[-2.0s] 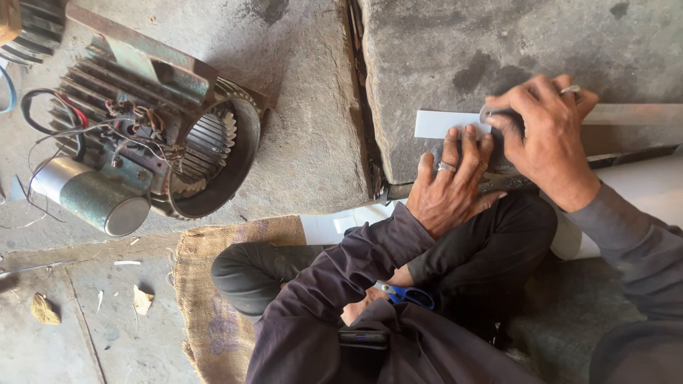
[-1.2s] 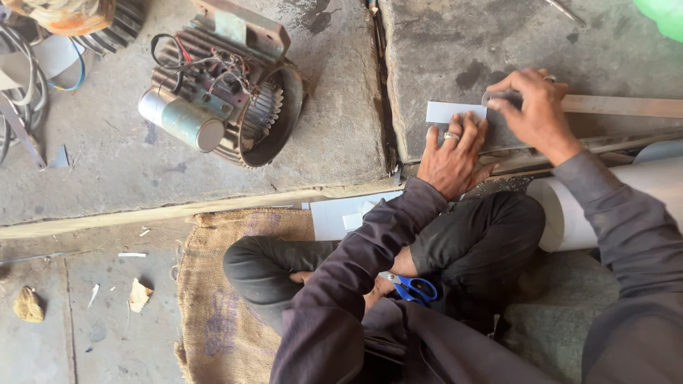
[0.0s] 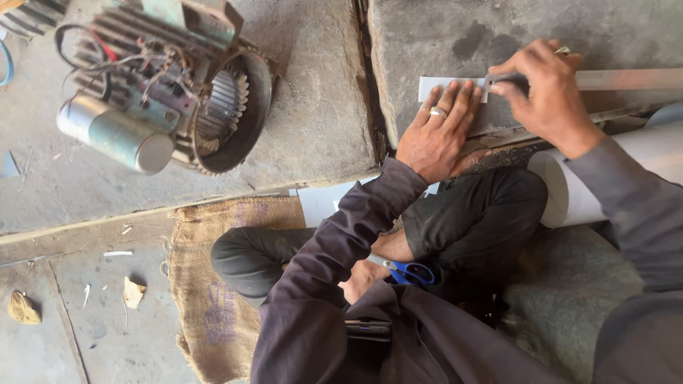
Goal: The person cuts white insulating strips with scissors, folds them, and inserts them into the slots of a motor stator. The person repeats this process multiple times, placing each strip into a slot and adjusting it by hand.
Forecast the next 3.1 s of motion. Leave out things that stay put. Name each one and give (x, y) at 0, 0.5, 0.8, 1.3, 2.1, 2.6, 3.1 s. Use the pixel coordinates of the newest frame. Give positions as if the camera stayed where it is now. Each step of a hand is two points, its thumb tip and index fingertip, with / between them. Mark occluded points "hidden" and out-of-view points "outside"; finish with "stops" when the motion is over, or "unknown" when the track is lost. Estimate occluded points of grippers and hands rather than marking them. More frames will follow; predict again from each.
white insulating strip: (452, 89) (453, 112) (437, 194) (371, 221) (302, 227) (262, 146) (274, 188)
long steel ruler: (603, 80) (627, 138) (627, 138) (627, 138) hidden hidden hidden
left hand: (491, 154)/(477, 86) (483, 131)/(485, 103) (426, 175)/(429, 160) (371, 237)/(364, 204) (297, 238)/(291, 222) (182, 221)/(181, 208) (129, 225)/outside
right hand: (491, 91)/(501, 82) (534, 10)/outside (478, 181)/(476, 171) (378, 239)/(384, 233) (304, 230)/(302, 215) (234, 145)/(235, 140) (258, 194)/(259, 178)

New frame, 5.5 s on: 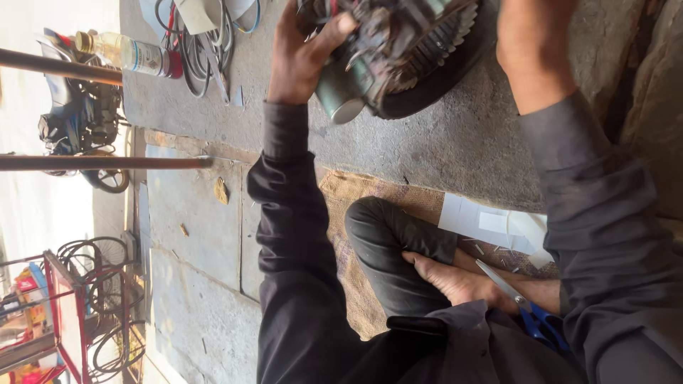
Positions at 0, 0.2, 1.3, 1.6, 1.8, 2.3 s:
white insulating strip: hidden hidden (486, 147) (494, 169) (486, 185) (479, 233)
green finned motor stator with capacitor: (406, 48) (395, 58) (354, 109) (326, 120) stops
left hand: (347, 37)/outside (330, 65)/(306, 8) (342, 125)/(297, 86) (358, 169)/(314, 155) (409, 206)/(389, 180) (448, 244)/(454, 216)

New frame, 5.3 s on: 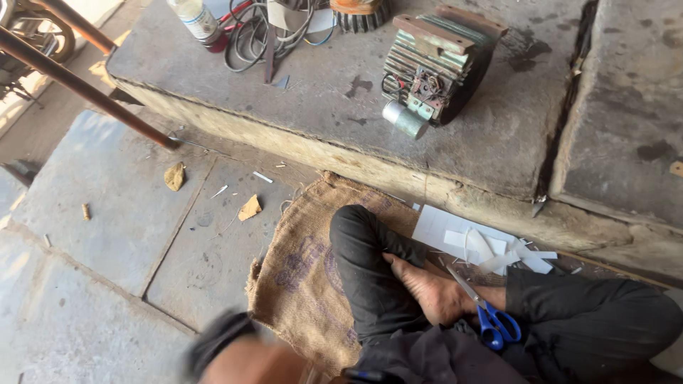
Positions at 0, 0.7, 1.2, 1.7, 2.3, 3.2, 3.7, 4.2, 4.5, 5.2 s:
white insulating strip: hidden (489, 260) (482, 261) (473, 255) (474, 267) (475, 218) (483, 218) (485, 217) (494, 217) (494, 209)
left hand: outside (469, 257)/(478, 235) (467, 258)/(474, 232) (452, 250)/(464, 230) (456, 250)/(464, 240) (463, 197)/(470, 194) (473, 192)/(482, 192) (472, 190)/(478, 189) (469, 192)/(477, 185) (481, 212)/(480, 189)
right hand: (395, 309)/(384, 291) (479, 259)/(486, 240) (470, 262)/(476, 245) (481, 319)/(480, 238) (482, 329)/(488, 234) (482, 262)/(502, 177) (481, 251)/(504, 165) (491, 256)/(510, 168) (496, 261)/(515, 173) (483, 216)/(496, 182)

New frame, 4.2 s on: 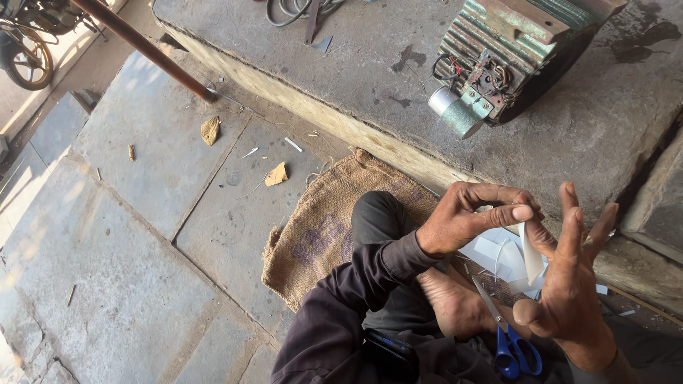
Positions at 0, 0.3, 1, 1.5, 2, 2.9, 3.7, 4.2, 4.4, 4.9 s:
white insulating strip: (530, 254) (541, 257) (544, 242) (558, 250) (550, 275) (544, 270) (542, 274) (539, 284) (538, 288) (534, 299)
left hand: (521, 214)/(530, 212) (517, 216)/(530, 207) (526, 242)/(532, 213) (510, 249)/(536, 229) (506, 252)/(536, 240) (492, 255)/(521, 237) (489, 264)/(522, 255) (490, 274)/(524, 262) (491, 280)/(525, 264) (486, 285)/(520, 266)
right hand: (526, 308)/(580, 206) (531, 317)/(585, 214) (527, 247)/(555, 209) (534, 248)/(547, 222) (540, 256)/(535, 231) (545, 253)/(533, 240) (537, 267)/(526, 253) (534, 268)/(527, 260) (531, 272)/(524, 263) (521, 280)/(514, 264)

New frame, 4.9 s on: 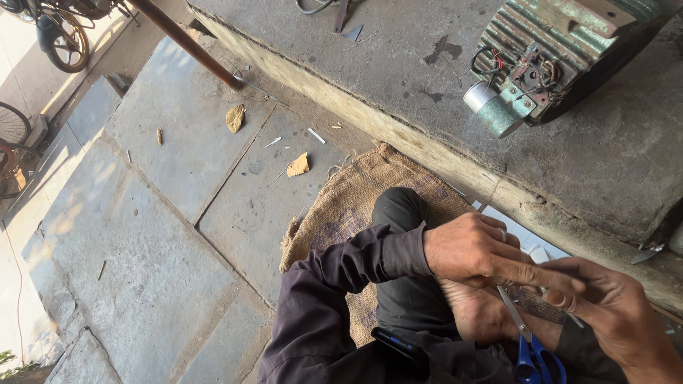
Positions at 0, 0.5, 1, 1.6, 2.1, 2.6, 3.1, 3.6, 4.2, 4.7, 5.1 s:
white insulating strip: (569, 313) (559, 262) (574, 266) (563, 240) (589, 117) (571, 121) (565, 120) (573, 118) (576, 118) (573, 114) (570, 110)
green finned motor stator with capacitor: (560, 53) (560, 53) (560, 53) (560, 53) (560, 53) (551, 61) (540, 69) (529, 79) (523, 89) (521, 90) (517, 90)
left hand: (517, 294)/(558, 278) (512, 245)/(518, 204) (518, 255)/(536, 219) (525, 233)/(531, 218) (495, 154)/(477, 119) (521, 147)/(471, 78) (523, 148)/(471, 80) (523, 149)/(472, 84) (523, 150)/(473, 84) (521, 150)/(473, 82) (510, 154)/(465, 87)
right hand: (553, 290)/(546, 273) (545, 270)/(551, 254) (547, 264)/(566, 244) (540, 242)/(559, 219) (578, 113)/(585, 108) (562, 112)/(568, 109) (559, 119)/(572, 108) (563, 123)/(584, 110) (563, 128)/(586, 114) (564, 128)/(583, 113) (564, 122)/(580, 110)

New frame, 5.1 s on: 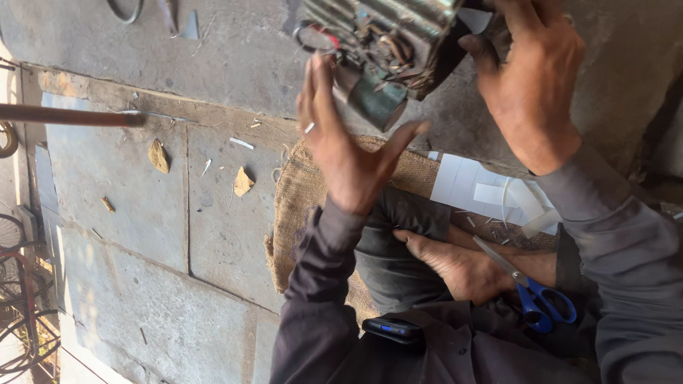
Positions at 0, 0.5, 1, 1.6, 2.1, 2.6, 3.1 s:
white insulating strip: (475, 19) (460, 22) (446, 22) (447, 25) hidden hidden hidden
green finned motor stator with capacitor: (386, 34) (359, 47) (360, 51) (373, 46) (356, 47) (364, 47) (374, 35)
left hand: (419, 118)/(315, 66) outside (331, 25)/(339, 8) (334, 38)/(337, 21) (337, 41)/(336, 23) (344, 37)/(342, 12) (345, 60)/(350, 8)
right hand: (474, 38)/(487, 17) (462, 38)/(474, 15) (451, 32)/(460, 25) (460, 67)/(454, 35) (462, 59)/(457, 28) (461, 64)/(454, 29) (482, 46)/(469, 17)

